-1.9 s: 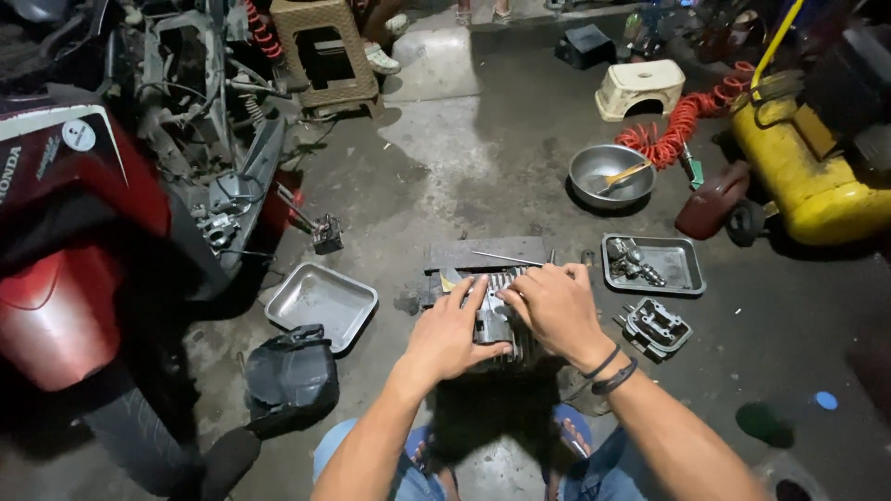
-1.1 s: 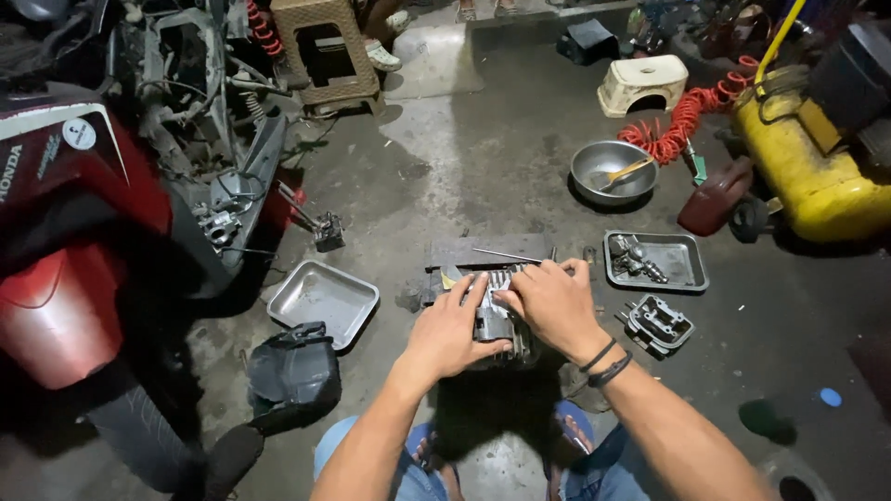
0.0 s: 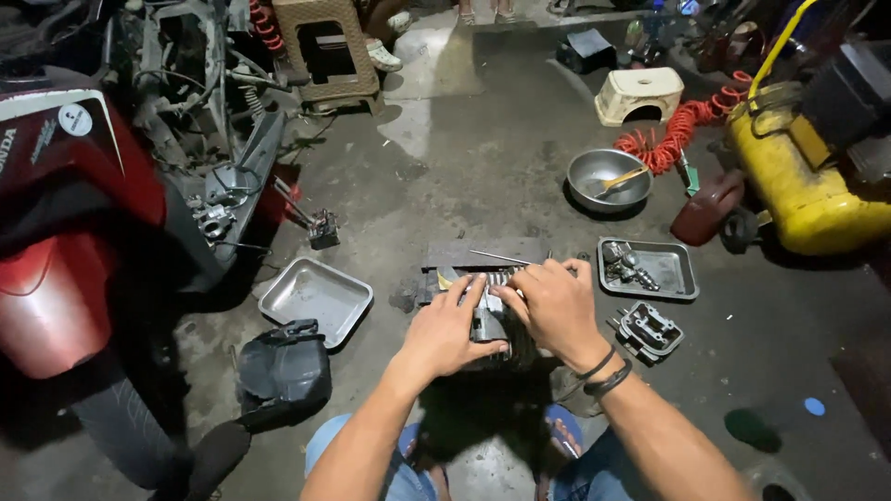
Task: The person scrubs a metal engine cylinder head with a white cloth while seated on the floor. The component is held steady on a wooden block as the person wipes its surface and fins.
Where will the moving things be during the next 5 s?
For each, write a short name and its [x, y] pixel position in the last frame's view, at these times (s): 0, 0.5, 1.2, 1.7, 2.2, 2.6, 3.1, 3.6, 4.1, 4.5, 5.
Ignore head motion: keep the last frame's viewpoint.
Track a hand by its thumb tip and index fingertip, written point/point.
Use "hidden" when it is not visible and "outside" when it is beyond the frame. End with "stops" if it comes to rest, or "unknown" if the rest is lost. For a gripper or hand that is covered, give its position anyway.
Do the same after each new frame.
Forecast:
small scrap of scrubbing cloth: [494, 289] [495, 290] [494, 293] [496, 290] [498, 287] [500, 289] [500, 286] [498, 288] [501, 285] [503, 284] [530, 290]
right hand: [499, 288]/[513, 291] [502, 289]/[517, 291] [499, 292]/[512, 291] [500, 288]/[512, 289] [499, 286]/[513, 289] [505, 290]/[519, 293] [503, 288]/[517, 290] [502, 288]/[516, 294] [503, 285]/[518, 293] [503, 288]/[521, 292] [529, 282]/[530, 277]

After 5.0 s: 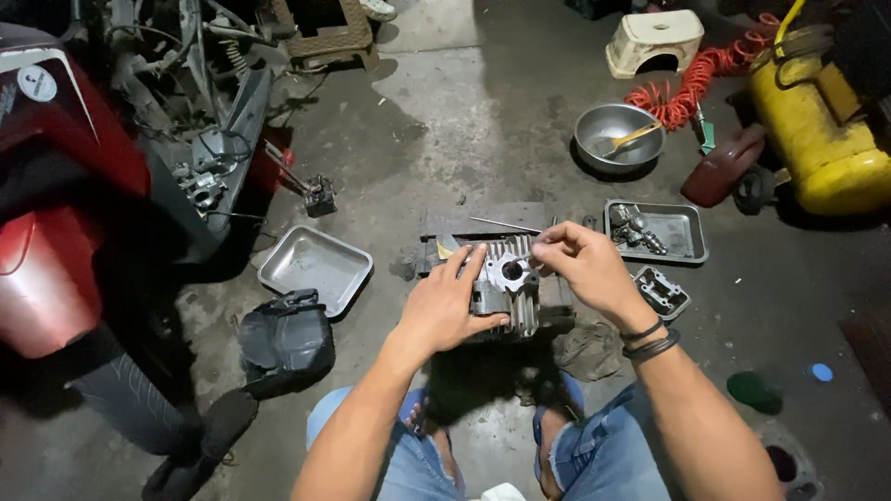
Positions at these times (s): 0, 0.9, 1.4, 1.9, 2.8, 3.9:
small scrap of scrubbing cloth: [535, 259] [520, 261] [515, 254] [511, 250] [505, 260] hidden
right hand: [535, 251]/[535, 245] [527, 267]/[525, 260] [529, 257]/[515, 252] [524, 260]/[513, 248] [509, 258]/[512, 261] [517, 253]/[509, 256]

